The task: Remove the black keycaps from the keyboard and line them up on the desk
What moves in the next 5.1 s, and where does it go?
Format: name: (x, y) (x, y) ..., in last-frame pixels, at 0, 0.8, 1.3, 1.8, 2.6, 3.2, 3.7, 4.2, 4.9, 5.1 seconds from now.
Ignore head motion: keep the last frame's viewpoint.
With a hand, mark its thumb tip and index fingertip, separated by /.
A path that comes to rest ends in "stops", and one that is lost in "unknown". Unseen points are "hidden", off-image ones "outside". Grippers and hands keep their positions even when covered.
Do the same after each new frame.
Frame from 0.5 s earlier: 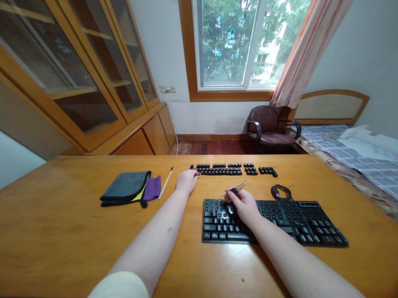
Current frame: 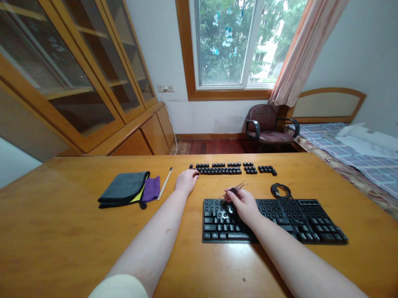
wire keycap puller with black handle: (234, 190) (225, 200) (220, 203) (219, 207) (230, 194) (227, 197) (230, 194) stops
small black keycap: hidden hidden hidden hidden (216, 203) (211, 205) (219, 206) (206, 188) (194, 171) (193, 174)
left hand: (198, 176)/(198, 173) (205, 195)/(210, 191) (213, 205)/(219, 204) (211, 204)/(217, 203) (218, 208)/(219, 193) (218, 211)/(216, 204) (219, 208)/(224, 204) (219, 210)/(223, 207) (193, 174)/(194, 171) (193, 175)/(194, 171)
right hand: (228, 192)/(225, 193) (221, 203)/(217, 203) (217, 208)/(212, 208) (216, 213)/(211, 213) (224, 197)/(219, 197) (221, 201)/(218, 201) (223, 197)/(221, 201) (223, 199)/(220, 200) (224, 196)/(223, 199) (225, 195)/(223, 198)

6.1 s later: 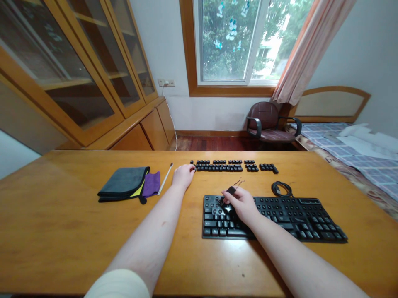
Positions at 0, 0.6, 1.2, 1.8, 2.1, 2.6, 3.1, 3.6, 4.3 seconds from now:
wire keycap puller with black handle: (231, 190) (231, 191) (224, 197) (217, 199) (211, 204) (215, 202) (226, 191) stops
medium-width black keycap: (208, 210) (208, 210) (208, 210) hidden hidden hidden (212, 200) stops
left hand: (194, 171)/(195, 168) (195, 170)/(196, 168) (209, 202)/(210, 183) (211, 228)/(217, 195) (214, 227)/(218, 195) (215, 229)/(219, 196) (215, 209)/(215, 190) (216, 207)/(217, 197) (218, 204)/(216, 194)
right hand: (225, 193)/(223, 196) (225, 193)/(223, 196) (219, 202)/(218, 198) (214, 202)/(214, 204) (211, 210)/(207, 211) (214, 206)/(210, 208) (222, 192)/(217, 195) stops

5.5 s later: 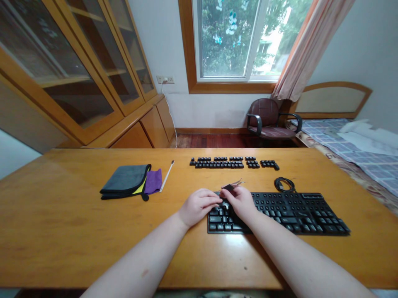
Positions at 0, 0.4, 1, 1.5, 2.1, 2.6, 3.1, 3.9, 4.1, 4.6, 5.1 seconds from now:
medium-width black keycap: (218, 204) (190, 178) (188, 169) (191, 170) (192, 170) (193, 167) stops
left hand: (217, 205)/(223, 202) (190, 181)/(192, 178) (192, 171)/(189, 168) (188, 170)/(189, 168) (191, 170)/(192, 169) (190, 169)/(185, 161) (191, 168)/(192, 166) (192, 168)/(188, 160) stops

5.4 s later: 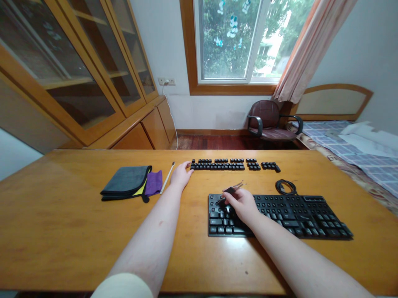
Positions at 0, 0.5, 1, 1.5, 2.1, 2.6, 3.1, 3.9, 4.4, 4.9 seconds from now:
wire keycap puller with black handle: (230, 191) (221, 201) (215, 206) (215, 206) (214, 205) (215, 207) (216, 205) (223, 198) (236, 190) (236, 190)
wide black keycap: (214, 214) (214, 214) hidden hidden hidden hidden hidden (215, 212) (214, 212) (196, 178)
left hand: (192, 170)/(191, 163) (218, 229)/(220, 193) (218, 235)/(222, 194) (218, 234)/(223, 193) (218, 234)/(221, 190) (218, 235)/(222, 192) (218, 233)/(223, 192) (220, 226)/(224, 194) (216, 217)/(216, 213) (197, 176)/(196, 178)
right hand: (224, 192)/(223, 196) (219, 203)/(219, 207) (214, 210)/(211, 211) (216, 208)/(212, 213) (212, 210)/(209, 212) (215, 210)/(212, 212) (216, 208)/(213, 211) (220, 202)/(217, 206) (232, 191)/(227, 193) (232, 191)/(227, 193)

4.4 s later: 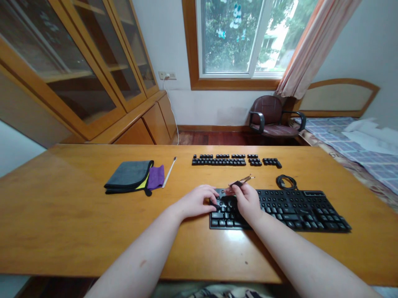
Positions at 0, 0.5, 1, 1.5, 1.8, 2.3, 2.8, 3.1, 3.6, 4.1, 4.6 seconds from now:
wide black keycap: (215, 205) (197, 173) (196, 170) (195, 166) stops
left hand: (216, 211)/(217, 207) (198, 171)/(197, 173) (196, 171)/(197, 171) (194, 167)/(194, 166) (195, 167)/(195, 166) (193, 167)/(192, 161) (194, 168)/(192, 161) (194, 168)/(192, 161) (197, 170)/(192, 157) stops

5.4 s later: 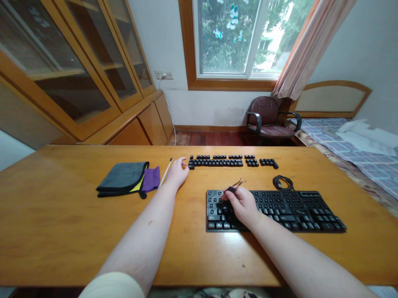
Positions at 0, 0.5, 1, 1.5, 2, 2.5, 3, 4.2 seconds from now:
wire keycap puller with black handle: (231, 190) (224, 194) (220, 205) (223, 200) (227, 193) (237, 182) (242, 177) (241, 180)
small black keycap: hidden hidden hidden hidden (220, 206) (219, 193) (222, 191) (201, 169)
left hand: (186, 166)/(186, 159) (227, 232)/(225, 187) (226, 231)/(225, 190) unknown
right hand: (227, 192)/(223, 197) (220, 199)/(218, 202) (219, 211)/(220, 212) (220, 205)/(219, 206) (224, 197)/(223, 203) (233, 183)/(229, 188) (239, 177)/(236, 180) (237, 181)/(233, 184)

